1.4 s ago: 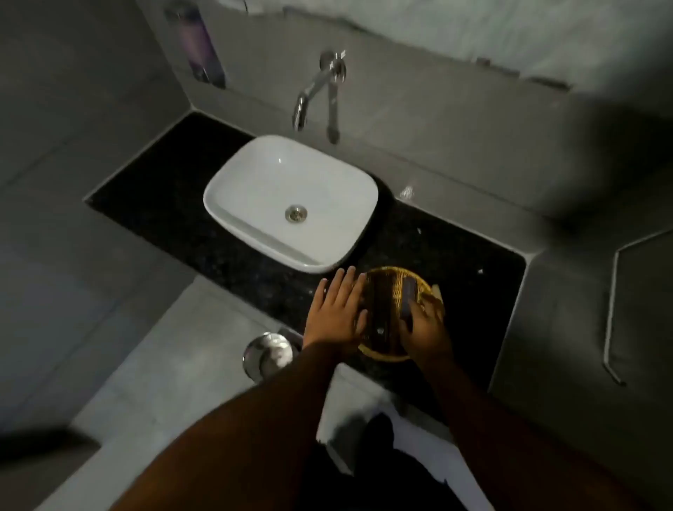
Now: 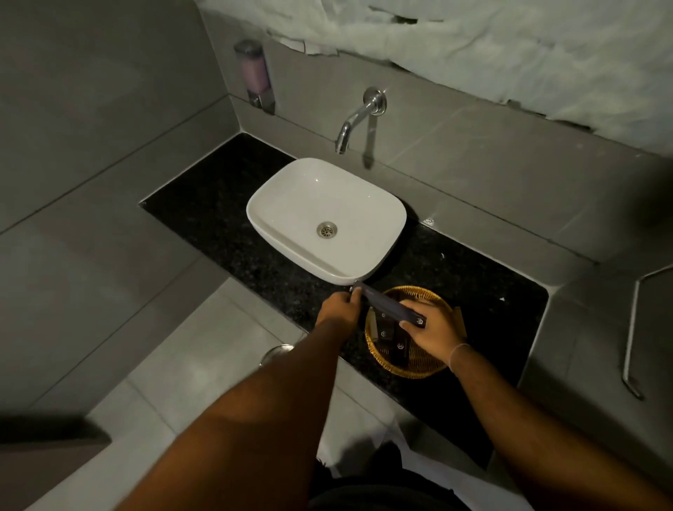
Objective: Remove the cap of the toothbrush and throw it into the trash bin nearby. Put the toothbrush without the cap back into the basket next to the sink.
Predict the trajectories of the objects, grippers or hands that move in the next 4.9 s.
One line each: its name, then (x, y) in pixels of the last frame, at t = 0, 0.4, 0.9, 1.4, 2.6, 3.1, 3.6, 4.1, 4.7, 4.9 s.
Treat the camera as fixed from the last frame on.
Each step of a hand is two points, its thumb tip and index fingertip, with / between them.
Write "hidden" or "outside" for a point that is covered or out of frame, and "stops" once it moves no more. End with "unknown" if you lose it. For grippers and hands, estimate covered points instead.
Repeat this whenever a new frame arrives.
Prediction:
dark toothbrush box: (391, 306) (383, 314) (374, 317) (355, 314) (317, 295) (283, 314) (241, 346) (255, 348) (258, 354) (259, 356)
white toothbrush: hidden hidden hidden hidden hidden (351, 330) (316, 326) (326, 336) (337, 330) (373, 331)
left hand: (359, 287)/(359, 313) (344, 289)/(344, 309) (354, 289)/(360, 302) (364, 321)/(357, 315) (355, 310)/(352, 299) (322, 323)/(315, 315) (254, 350)/(244, 347) (248, 351)/(232, 353) (322, 297)/(325, 295) (372, 329)/(370, 321)
right hand: (403, 327)/(402, 309) (397, 330)/(394, 312) (385, 341)/(388, 322) (368, 291)/(361, 305) (362, 322)/(345, 337) (359, 325)/(370, 345) (337, 324)/(345, 341) (346, 340)/(346, 354) (362, 325)/(365, 351) (386, 323)/(391, 348)

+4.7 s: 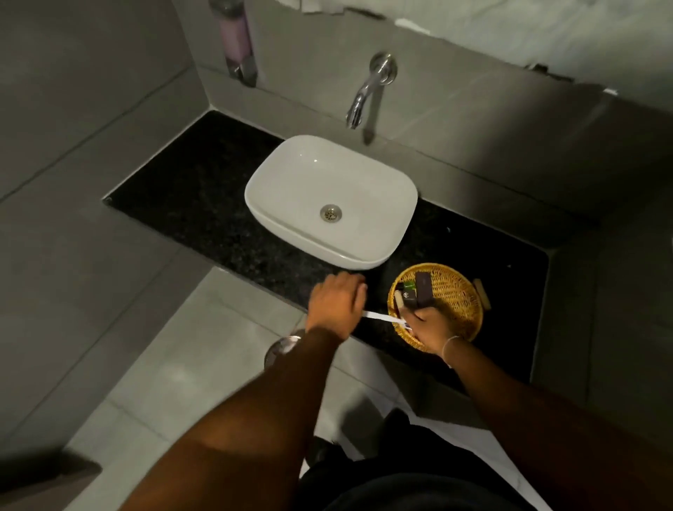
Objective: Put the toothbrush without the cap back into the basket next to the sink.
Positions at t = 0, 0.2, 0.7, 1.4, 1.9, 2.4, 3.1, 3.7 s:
white toothbrush: (379, 317) (414, 314) (430, 305) (446, 312) stops
small red and blue toothpaste tube: hidden hidden hidden (480, 303) (465, 300) (460, 305) stops
left hand: (362, 285)/(359, 282) (416, 312)/(407, 303) (430, 311)/(424, 312) (441, 304)/(439, 312) (451, 294)/(446, 306) (448, 300)/(442, 303) (443, 299)/(440, 306) (445, 302)/(444, 309)
right hand: (400, 309)/(410, 335) (424, 304)/(437, 329) (472, 304)/(466, 315) (479, 304)/(481, 309) (466, 302)/(460, 310) (464, 314)/(466, 326) stops

